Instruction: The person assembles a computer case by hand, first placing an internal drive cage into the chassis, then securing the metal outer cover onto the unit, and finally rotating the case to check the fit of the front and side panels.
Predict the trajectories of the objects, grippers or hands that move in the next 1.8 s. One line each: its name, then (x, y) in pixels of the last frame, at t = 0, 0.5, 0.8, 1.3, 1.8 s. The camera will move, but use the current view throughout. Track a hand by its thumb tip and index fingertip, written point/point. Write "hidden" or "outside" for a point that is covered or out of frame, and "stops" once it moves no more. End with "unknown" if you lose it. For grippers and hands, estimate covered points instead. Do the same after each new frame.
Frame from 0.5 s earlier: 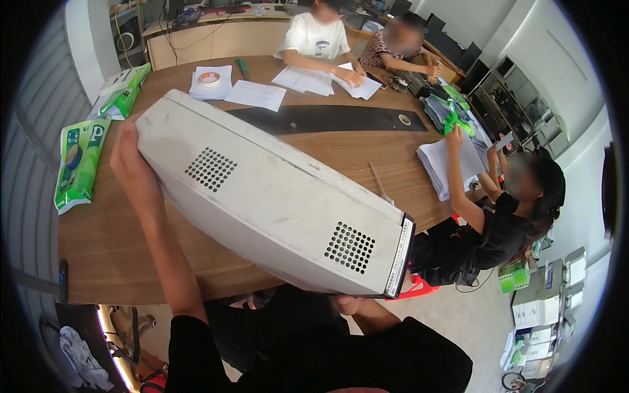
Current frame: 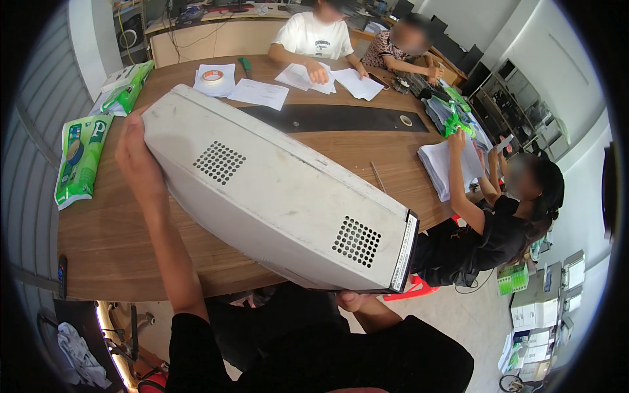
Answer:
beige computer case: (282, 195) (281, 196) (281, 195) (268, 186) (274, 192)
left hand: (133, 118)/(155, 109) (132, 119)/(155, 110) (128, 116)/(149, 106) (124, 244)/(121, 218) (152, 279)/(160, 255)
right hand: (346, 301)/(392, 261) (348, 303)/(393, 264) (352, 303)/(398, 264) (341, 290)/(378, 251) (362, 276)/(404, 240)

